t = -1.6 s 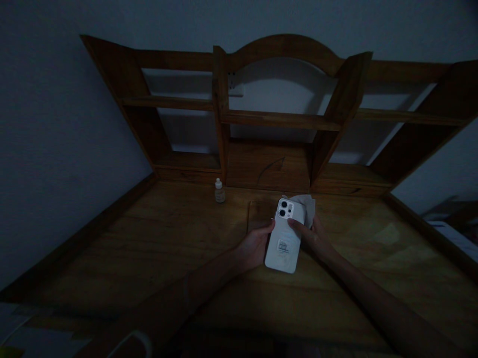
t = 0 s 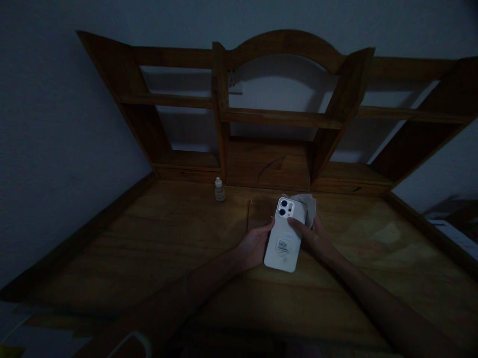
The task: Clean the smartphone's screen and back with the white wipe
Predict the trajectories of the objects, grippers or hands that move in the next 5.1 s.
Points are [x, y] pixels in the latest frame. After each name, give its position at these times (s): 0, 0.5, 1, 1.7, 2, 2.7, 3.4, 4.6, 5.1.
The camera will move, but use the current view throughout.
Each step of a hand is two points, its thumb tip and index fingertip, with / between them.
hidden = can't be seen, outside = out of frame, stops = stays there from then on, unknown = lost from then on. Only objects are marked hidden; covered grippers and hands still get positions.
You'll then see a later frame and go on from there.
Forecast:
white wipe: [308, 206] [305, 204] [307, 204] [310, 205] [308, 205] [294, 205] [293, 207] [286, 213] [290, 216]
left hand: [277, 218]/[293, 225] [276, 221]/[296, 230] [276, 220]/[297, 227] [276, 218]/[295, 225] [274, 215]/[296, 222] [272, 211]/[293, 209] [271, 211]/[290, 211] [270, 209]/[288, 209] [274, 212]/[291, 215]
right hand: [290, 219]/[295, 202] [289, 213]/[290, 206] [292, 218]/[294, 204] [293, 221]/[296, 205] [293, 217]/[295, 200] [298, 219]/[294, 195] [297, 221]/[290, 197] [288, 227]/[279, 204] [290, 229]/[280, 205]

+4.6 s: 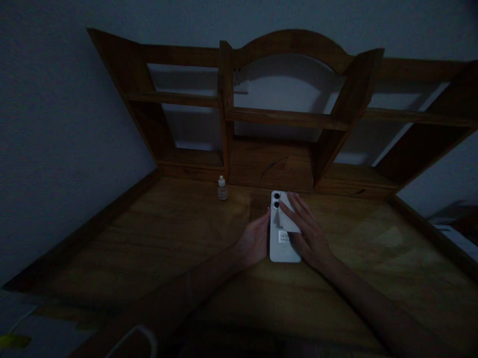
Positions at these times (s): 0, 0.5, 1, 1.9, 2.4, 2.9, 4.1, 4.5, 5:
white smartphone: [285, 228] [287, 233] [288, 238] [288, 237] [288, 238] [288, 236] stops
white wipe: [289, 214] [293, 217] [292, 219] [298, 215] [294, 214] [299, 214] [293, 214] [291, 214] [289, 222]
left hand: [273, 209]/[291, 209] [276, 212]/[294, 216] [278, 214]/[298, 218] [277, 214]/[296, 222] [278, 215]/[296, 224] [275, 213]/[296, 219] [282, 218]/[300, 224] [282, 217]/[301, 218] [277, 213]/[298, 214]
right hand: [291, 227]/[283, 204] [293, 229]/[283, 205] [292, 231]/[287, 204] [298, 224]/[289, 209] [296, 225]/[285, 209] [300, 221]/[289, 206] [294, 225]/[284, 207] [292, 228]/[284, 205] [291, 234]/[278, 215]

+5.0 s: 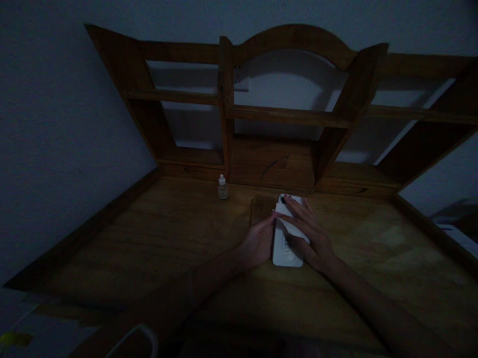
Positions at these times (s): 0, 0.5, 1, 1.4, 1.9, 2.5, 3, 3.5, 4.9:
white wipe: [291, 221] [305, 209] [301, 209] [297, 214] [293, 215] [293, 222] [304, 207] [302, 208] [296, 214]
right hand: [292, 234]/[279, 215] [306, 219]/[296, 200] [302, 224]/[295, 200] [298, 227]/[290, 204] [295, 228]/[286, 204] [300, 236]/[284, 215] [308, 220]/[301, 196] [307, 220]/[297, 197] [300, 226]/[288, 204]

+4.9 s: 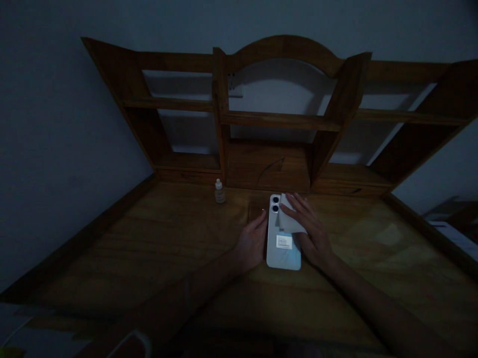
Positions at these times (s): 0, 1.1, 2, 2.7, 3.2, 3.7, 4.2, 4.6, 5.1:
left hand: [267, 210]/[290, 211] [267, 208]/[287, 208] [276, 219]/[292, 223] [271, 215]/[289, 218] stops

